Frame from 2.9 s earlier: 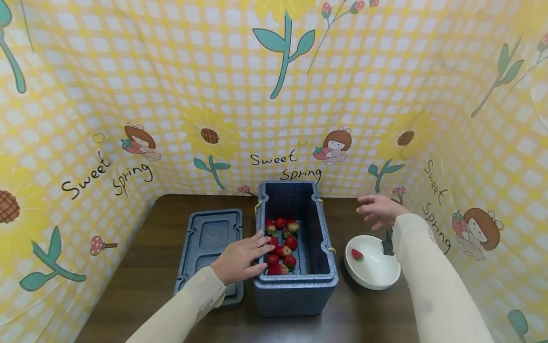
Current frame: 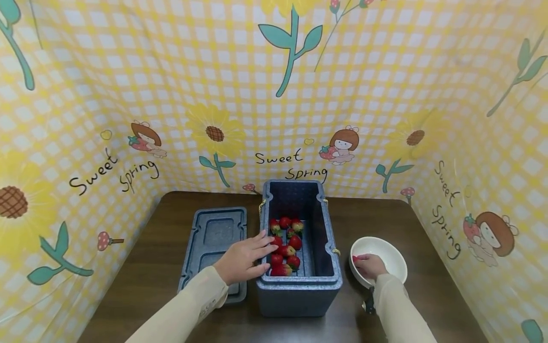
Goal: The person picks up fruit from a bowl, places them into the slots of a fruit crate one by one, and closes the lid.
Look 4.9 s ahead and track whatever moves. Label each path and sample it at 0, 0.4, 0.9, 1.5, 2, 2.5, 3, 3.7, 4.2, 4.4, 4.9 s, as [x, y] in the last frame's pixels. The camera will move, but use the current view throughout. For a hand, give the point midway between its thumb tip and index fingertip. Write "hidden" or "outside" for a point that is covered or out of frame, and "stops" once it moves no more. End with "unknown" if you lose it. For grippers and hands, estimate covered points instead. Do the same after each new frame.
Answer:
red strawberry: [355, 259] [357, 254] [358, 242] [348, 222] [334, 202] [317, 190] [296, 187] [291, 195] [288, 202] [288, 204] [288, 207]
right hand: [344, 261] [346, 257] [347, 244] [336, 223] [325, 204] [307, 192] [286, 188] [282, 196] [280, 204] stops

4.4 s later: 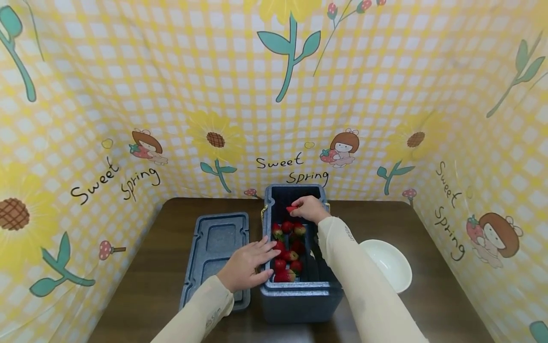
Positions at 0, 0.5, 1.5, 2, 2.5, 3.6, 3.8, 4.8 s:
blue-gray foam crate lid: [218, 258] [218, 258] [218, 258] [218, 258] [218, 258] [218, 265] [216, 264] [198, 230]
left hand: [267, 258] [269, 257] [232, 240] [191, 245] [177, 273] [175, 294] [171, 292] [145, 263]
right hand: [282, 210] [283, 212] [250, 210] [208, 239] [216, 262] unknown

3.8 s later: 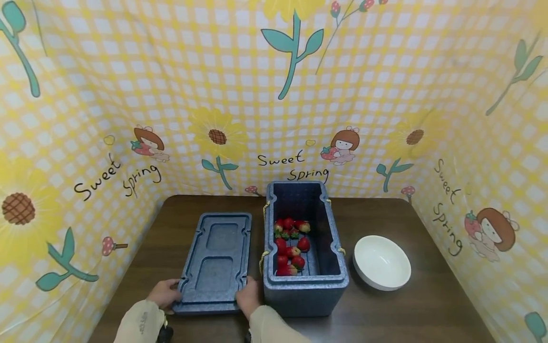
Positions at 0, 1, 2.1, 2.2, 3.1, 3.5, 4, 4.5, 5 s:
blue-gray foam crate lid: [218, 260] [202, 226] [258, 231] [257, 229] [256, 220] [267, 209] [281, 181] [294, 182] [300, 195]
left hand: [174, 287] [149, 258] [190, 228] [188, 226] [208, 208] [239, 230] [241, 226] [249, 225] [255, 231]
right hand: [233, 283] [222, 252] [314, 208] [313, 212] [324, 228] [318, 244] [322, 230] [327, 230] [331, 231]

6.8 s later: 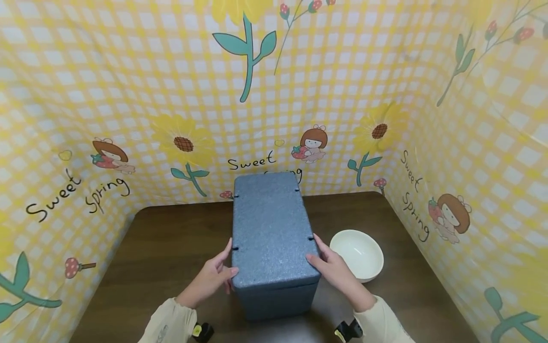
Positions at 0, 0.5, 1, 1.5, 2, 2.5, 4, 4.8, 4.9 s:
left hand: [227, 251] [228, 249] [235, 246] [261, 252] [261, 256] [261, 257] [264, 261] stops
right hand: [301, 242] [302, 242] [292, 236] [270, 250] [271, 250] [268, 253] [266, 260] stops

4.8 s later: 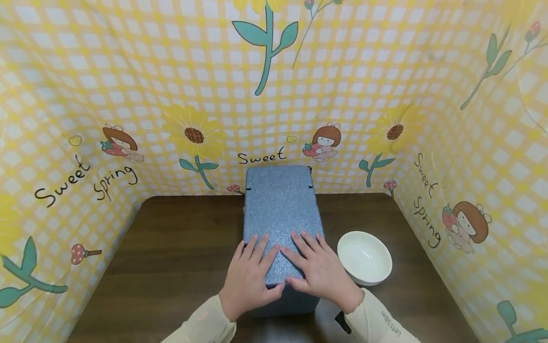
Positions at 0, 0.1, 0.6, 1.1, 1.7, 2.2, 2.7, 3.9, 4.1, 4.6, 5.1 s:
left hand: [273, 262] [273, 262] [273, 261] [263, 234] [266, 214] [265, 211] [266, 211] [266, 212] [266, 211] [267, 207] [259, 204]
right hand: [274, 260] [274, 260] [276, 260] [280, 236] [279, 212] [279, 206] [280, 206] [277, 207] [278, 206] [278, 206] [281, 198]

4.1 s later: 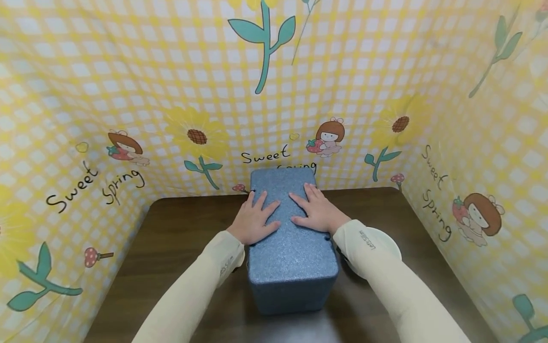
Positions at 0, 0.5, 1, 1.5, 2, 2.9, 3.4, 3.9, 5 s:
left hand: [271, 210] [272, 206] [264, 203] [265, 198] unknown
right hand: [283, 205] [283, 205] [285, 197] [284, 186] stops

